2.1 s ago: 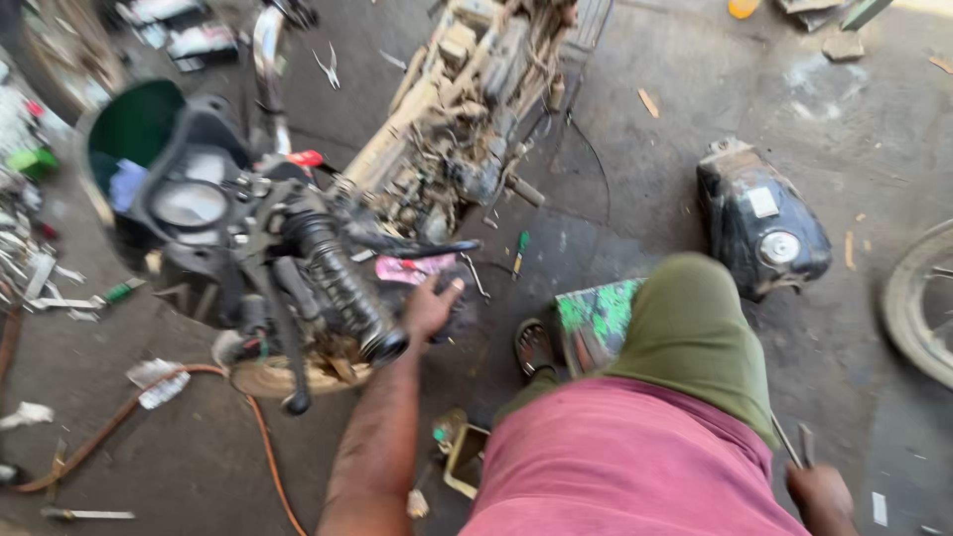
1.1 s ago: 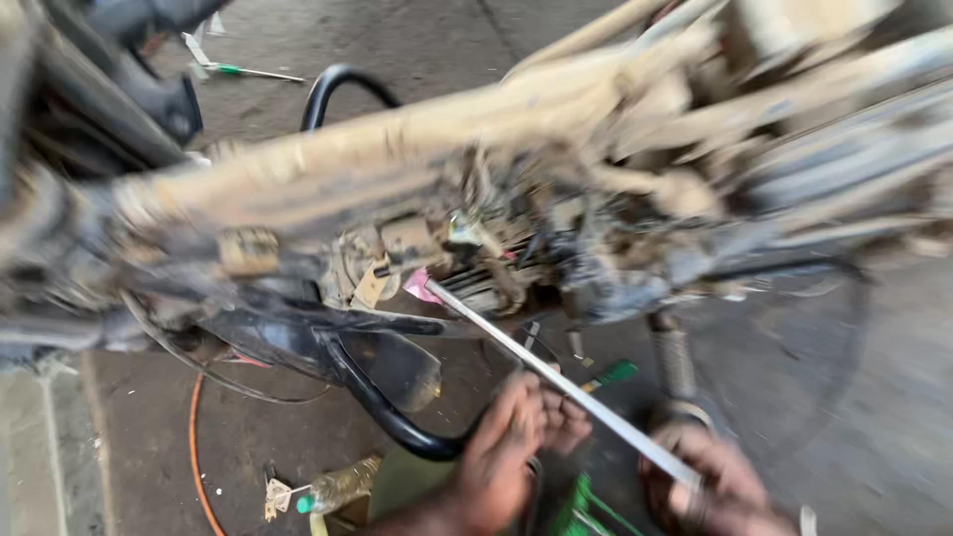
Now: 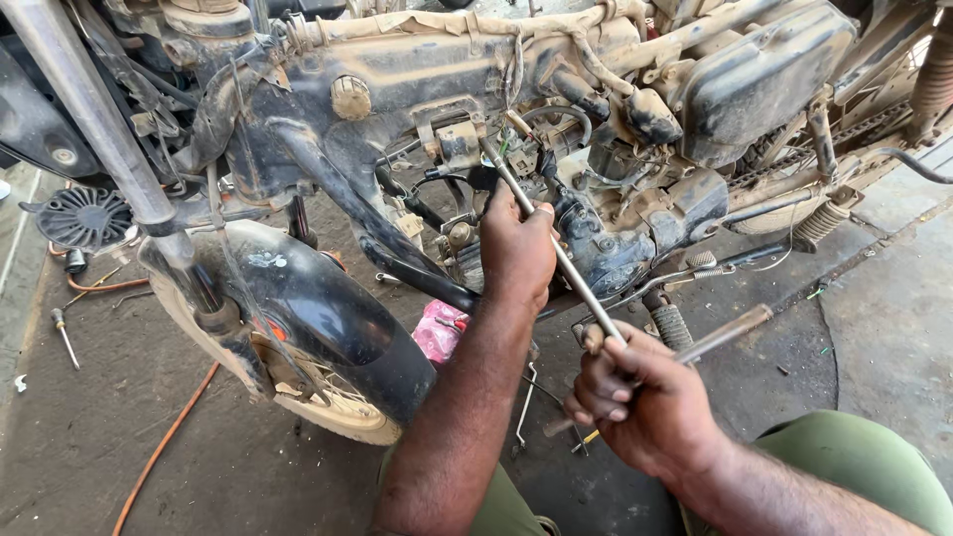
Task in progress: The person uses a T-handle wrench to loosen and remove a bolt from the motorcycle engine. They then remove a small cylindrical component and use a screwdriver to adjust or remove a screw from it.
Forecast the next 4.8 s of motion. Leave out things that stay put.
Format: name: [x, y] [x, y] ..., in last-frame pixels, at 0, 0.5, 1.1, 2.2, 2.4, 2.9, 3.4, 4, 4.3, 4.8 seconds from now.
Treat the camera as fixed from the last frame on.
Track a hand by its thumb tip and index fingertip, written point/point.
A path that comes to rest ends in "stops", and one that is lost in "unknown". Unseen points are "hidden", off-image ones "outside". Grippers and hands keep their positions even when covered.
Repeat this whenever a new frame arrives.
steel T-handle wrench: [573, 275] [554, 279] [559, 267] [553, 276] [573, 297] [588, 282] [589, 282] [581, 293] [589, 287] [576, 284]
left hand: [547, 211]/[531, 185] [845, 416]/[752, 328] [458, 440]/[519, 458] [630, 331]/[657, 351] [707, 281]/[762, 318] [603, 301]/[658, 319] [601, 263]/[613, 279] [579, 285]/[564, 290] [594, 281]/[571, 294] [600, 290]/[573, 290]
right hand: [614, 345]/[594, 349] [682, 372]/[678, 357] [632, 377]/[635, 349] [569, 398]/[549, 386] [479, 466]/[498, 457] [623, 393]/[704, 354] [614, 398]/[673, 344] [660, 379]/[687, 324] [663, 391]/[691, 336] [628, 414]/[604, 398]

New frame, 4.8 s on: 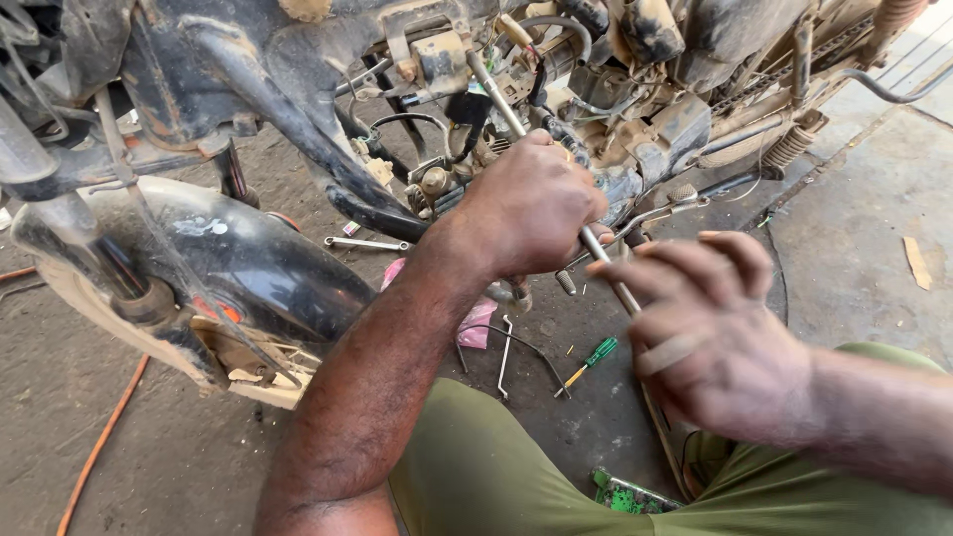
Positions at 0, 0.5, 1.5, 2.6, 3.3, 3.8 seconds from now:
left hand: [599, 229]/[569, 232] [608, 230]/[571, 231] [604, 207]/[586, 217] [603, 217]/[576, 221] [616, 210]/[577, 218] [598, 216]/[576, 216]
right hand: [644, 358]/[630, 345] [679, 326]/[731, 265] [668, 343]/[612, 323] [632, 345]/[586, 342] [673, 335]/[662, 284] [624, 337]/[660, 283]

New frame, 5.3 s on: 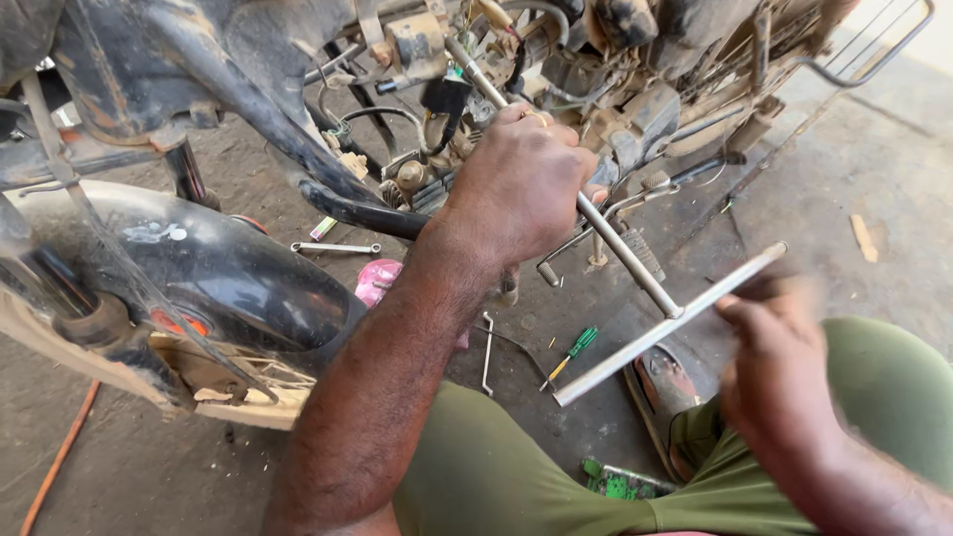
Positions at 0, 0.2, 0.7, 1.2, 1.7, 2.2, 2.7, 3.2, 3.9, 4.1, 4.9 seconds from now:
steel T-handle wrench: [584, 204] [582, 208] [570, 216] [563, 211] [569, 211] [568, 215] [574, 217] [577, 214] [564, 220] [561, 199] [690, 187]
left hand: [586, 182]/[567, 192] [576, 180]/[563, 195] [586, 201]/[551, 199] [580, 189]/[547, 199] [588, 188]/[555, 196] [588, 190]/[556, 185] [589, 187]/[558, 180] [564, 170]/[546, 170] [545, 179]/[524, 153] [473, 98]/[477, 78] [455, 59]/[456, 74]
right hand: [721, 301]/[765, 224] [681, 313]/[689, 257] [658, 330]/[662, 278] [646, 316]/[650, 278] [701, 297]/[743, 224] [604, 400]/[579, 365] [605, 414]/[574, 372] [658, 351]/[669, 332] [656, 331]/[615, 261] [624, 319]/[596, 266] [825, 215]/[794, 211]

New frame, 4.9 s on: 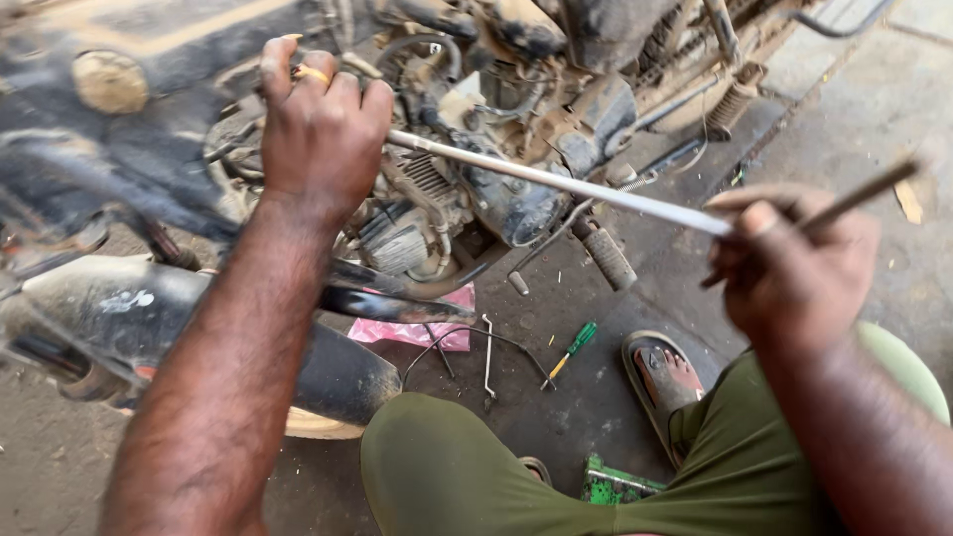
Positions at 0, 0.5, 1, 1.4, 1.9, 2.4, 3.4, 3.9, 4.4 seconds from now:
steel T-handle wrench: [610, 197] [917, 121] [893, 93] [583, 191] [424, 262] [419, 287] [376, 290] [412, 269] [424, 291]
left hand: [361, 97]/[366, 111] [532, 154]/[535, 155] [536, 149]/[527, 162] [438, 208]/[414, 213] [360, 183]/[363, 189] [355, 199]/[354, 202] [572, 473]/[540, 373] [354, 389]/[362, 363] [479, 280]/[441, 291]
right hand: [751, 216]/[722, 213] outside/[946, 169] outside/[928, 149] [665, 294]/[612, 246] [489, 363]/[447, 315] [463, 392]/[427, 330] [422, 404]/[406, 325] [516, 364]/[465, 295] [514, 386]/[560, 296]

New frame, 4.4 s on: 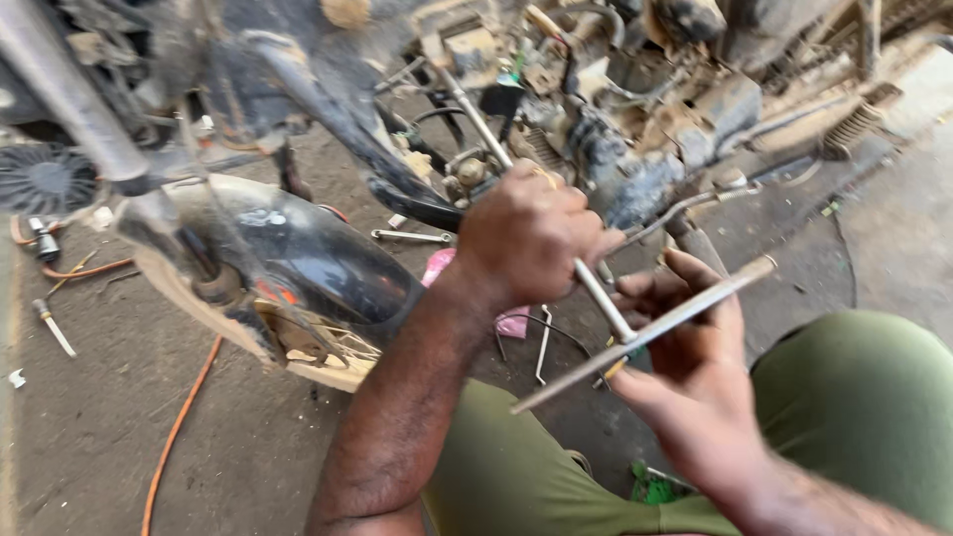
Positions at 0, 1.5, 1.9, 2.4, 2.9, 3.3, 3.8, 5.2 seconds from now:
steel T-handle wrench: [558, 243] [551, 238] [555, 234] [554, 234] [562, 230] [568, 223] [561, 230] [551, 238]
left hand: [614, 240]/[570, 248] [604, 225]/[547, 236] [610, 232]/[561, 237] [607, 223]/[566, 226] [609, 221]/[569, 222] [607, 217]/[571, 221] [609, 198]/[568, 204] [599, 210]/[553, 210]
right hand: [638, 344]/[704, 263] [620, 372]/[539, 394] [598, 342]/[625, 270] [618, 340]/[642, 284] [629, 349]/[632, 302] [661, 343]/[696, 296] [594, 437]/[579, 408] [671, 328]/[699, 281]

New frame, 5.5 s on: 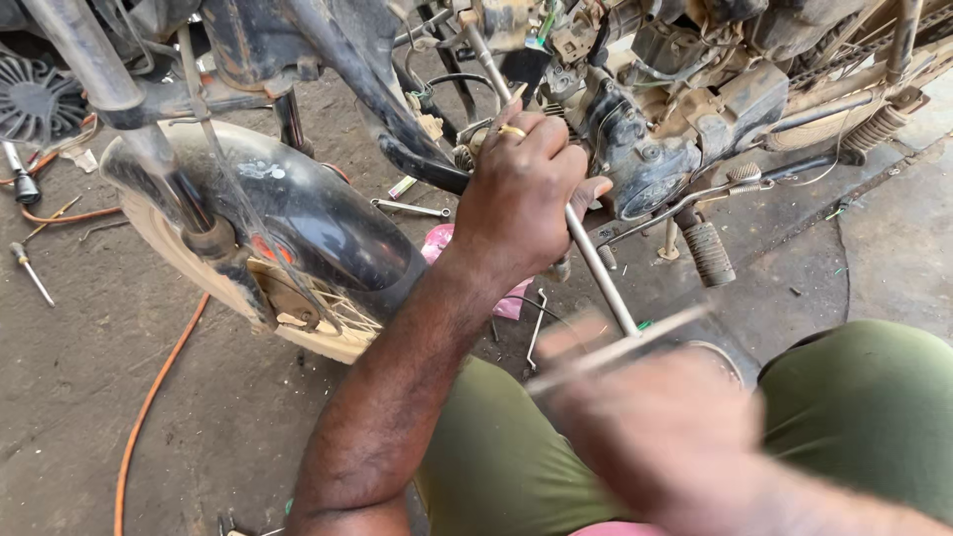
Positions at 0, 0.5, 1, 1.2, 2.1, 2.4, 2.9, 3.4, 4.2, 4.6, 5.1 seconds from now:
steel T-handle wrench: [567, 213] [555, 221] [557, 214] [553, 213] [552, 212] [617, 196] [819, 144] [773, 318] [683, 359] stops
dusty cylindrical ignition coil: [503, 19] [503, 19] [503, 19] [503, 19] [486, 19] [484, 51] [662, 134] [641, 310] [632, 317] [704, 295] [789, 239]
left hand: [610, 176]/[566, 187] [597, 177]/[557, 175] [587, 164]/[549, 151] [580, 158]/[545, 154] [460, 32]/[469, 31] [455, 35]/[458, 55] [598, 137]/[597, 142] [599, 292]/[603, 301] [619, 316]/[608, 313] [679, 291]/[658, 299] [746, 251]/[731, 251]
right hand: [598, 419]/[603, 377] [592, 400]/[586, 356] [595, 401]/[590, 365] [567, 441]/[561, 388] [625, 298]/[631, 243] [727, 259]/[737, 234] outside [799, 320]/[811, 318] [636, 300]/[577, 285] [676, 319]/[670, 289] [751, 279]/[763, 242]

